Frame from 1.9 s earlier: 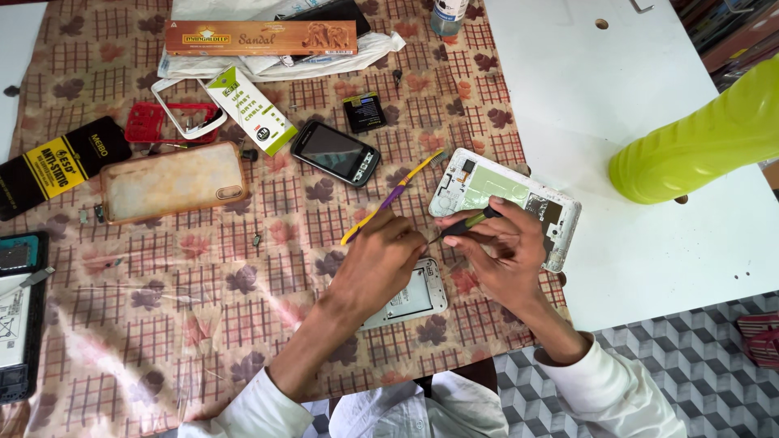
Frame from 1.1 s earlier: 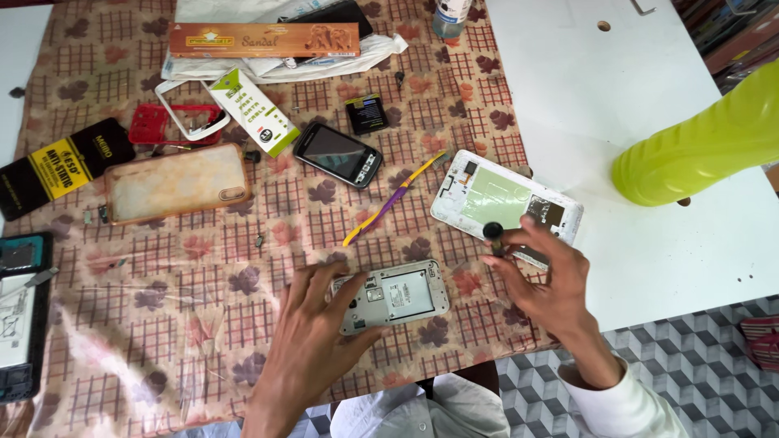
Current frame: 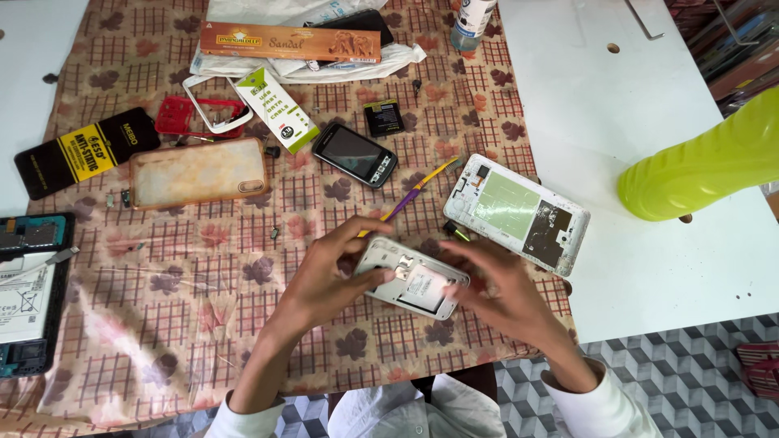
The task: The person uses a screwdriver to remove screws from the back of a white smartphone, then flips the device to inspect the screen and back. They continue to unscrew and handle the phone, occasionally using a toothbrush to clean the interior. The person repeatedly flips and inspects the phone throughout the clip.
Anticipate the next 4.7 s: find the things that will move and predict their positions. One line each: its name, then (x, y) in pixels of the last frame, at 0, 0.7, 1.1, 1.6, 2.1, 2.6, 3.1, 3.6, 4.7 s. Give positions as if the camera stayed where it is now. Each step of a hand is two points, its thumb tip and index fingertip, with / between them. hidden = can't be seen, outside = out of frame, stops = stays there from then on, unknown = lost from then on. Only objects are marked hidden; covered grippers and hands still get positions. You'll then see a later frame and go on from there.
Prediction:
white smartphone without back cover: (411, 279) (420, 270) (411, 308) (413, 312) (416, 312) (412, 314) (406, 316) stops
black and green screwdriver: (463, 236) (463, 236) (463, 236) (458, 246) (474, 224) (378, 263) (343, 275) (348, 279) (340, 292)
left hand: (387, 278)/(386, 233) (414, 280)/(412, 258) (378, 340)/(378, 261) (373, 355)/(370, 282) (376, 361)/(373, 287) (373, 362)/(364, 290) stops
right hand: (446, 290)/(442, 248) (429, 291)/(436, 273) (427, 309)/(417, 279) (453, 275)/(458, 252) (487, 243)/(488, 203) (404, 276)/(412, 235) (383, 285)/(388, 253) (386, 286)/(388, 258) (387, 292)/(393, 271)

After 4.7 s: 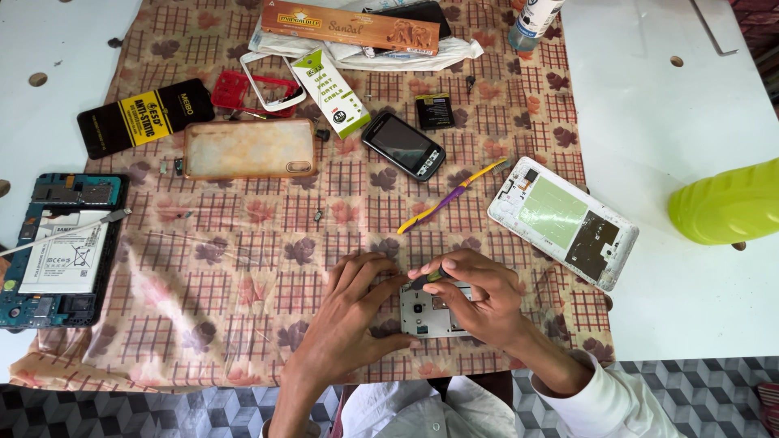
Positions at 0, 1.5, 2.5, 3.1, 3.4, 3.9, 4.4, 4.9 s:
black and green screwdriver: (428, 277) (411, 283) (425, 284) (427, 283) (425, 286) (428, 286) (433, 283) (436, 281)
right hand: (431, 285)/(445, 264) (409, 290)/(403, 267) (411, 298)/(414, 267) (399, 308)/(415, 263) (405, 301)/(402, 269) (397, 307)/(411, 264) (399, 296)/(414, 257) (415, 292)/(422, 251)

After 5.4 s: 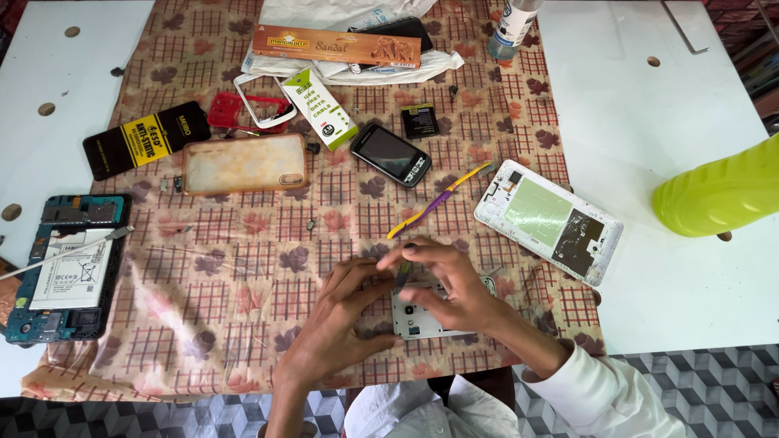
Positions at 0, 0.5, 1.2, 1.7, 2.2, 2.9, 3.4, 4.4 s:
black and green screwdriver: (403, 270) (400, 272) (401, 273) (399, 273) (404, 269) (401, 279) (417, 267) (421, 263)
right hand: (401, 300)/(407, 256) (391, 305)/(398, 255) (396, 300)/(401, 255) (391, 312)/(400, 260) (390, 301)/(408, 249) (397, 303)/(403, 270) (408, 284)/(425, 247) (416, 279)/(435, 243)

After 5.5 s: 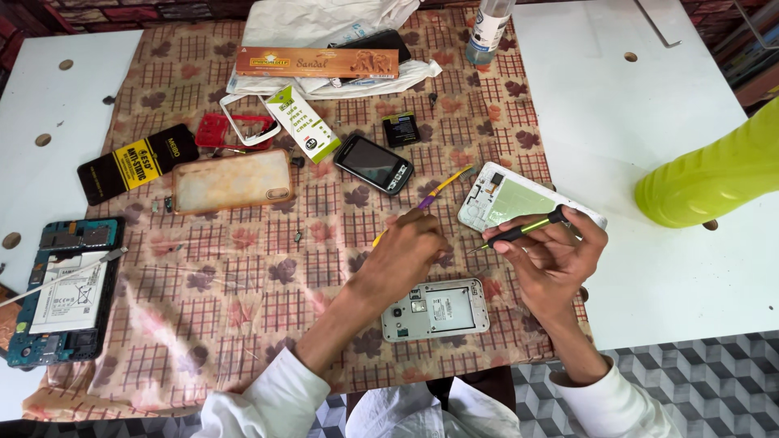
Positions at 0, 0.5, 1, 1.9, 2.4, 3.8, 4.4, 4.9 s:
black and green screwdriver: (521, 230) (520, 228) (486, 255) (403, 320) (402, 322) (381, 329) (381, 323) (388, 321)
left hand: (430, 252)/(447, 250) (430, 246)/(443, 241) (389, 338)/(390, 281) (380, 351)/(379, 287) stops
right hand: (499, 243)/(565, 205) (499, 242)/(564, 203) (471, 270)/(518, 230) (401, 335)/(411, 304) (401, 337)/(411, 308) (382, 370)/(381, 328) (388, 368)/(389, 320) (379, 344)/(386, 308)

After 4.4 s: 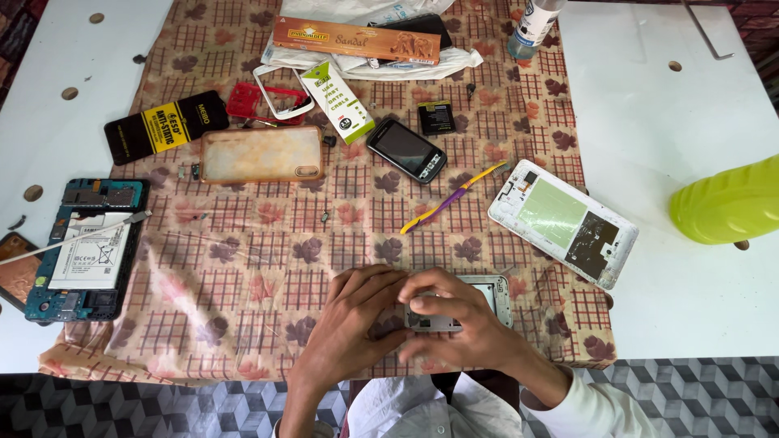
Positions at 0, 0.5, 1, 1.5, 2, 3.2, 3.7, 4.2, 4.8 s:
right hand: (415, 357)/(427, 309) (406, 332)/(424, 296) (407, 328)/(421, 298) (418, 333)/(428, 295) (413, 341)/(415, 320) (420, 334)/(422, 306) (414, 353)/(428, 322) (406, 337)/(425, 306) (426, 328)/(435, 299)

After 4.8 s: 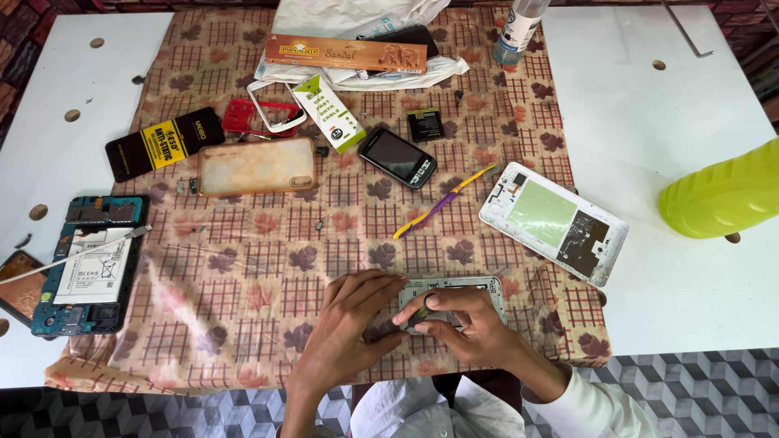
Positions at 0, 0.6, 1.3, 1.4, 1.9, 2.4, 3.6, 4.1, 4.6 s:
black and green screwdriver: (421, 313) (481, 272) (534, 214) (535, 217) (533, 217) (546, 215) (543, 219) (510, 260) (523, 290)
left hand: (403, 344)/(403, 279) (405, 343)/(403, 280) (478, 261)/(475, 244) (478, 255)/(476, 246) (468, 246)/(465, 244) (453, 248)/(465, 244) (415, 276)/(428, 243) (419, 344)/(415, 275) (418, 347)/(425, 283)
right hand: (420, 330)/(425, 300) (470, 280)/(508, 249) (520, 225)/(579, 190) (518, 228)/(578, 192) (518, 228)/(581, 193) (528, 227)/(592, 192) (526, 233)/(587, 196) (500, 267)/(539, 235) (512, 306)/(563, 275)

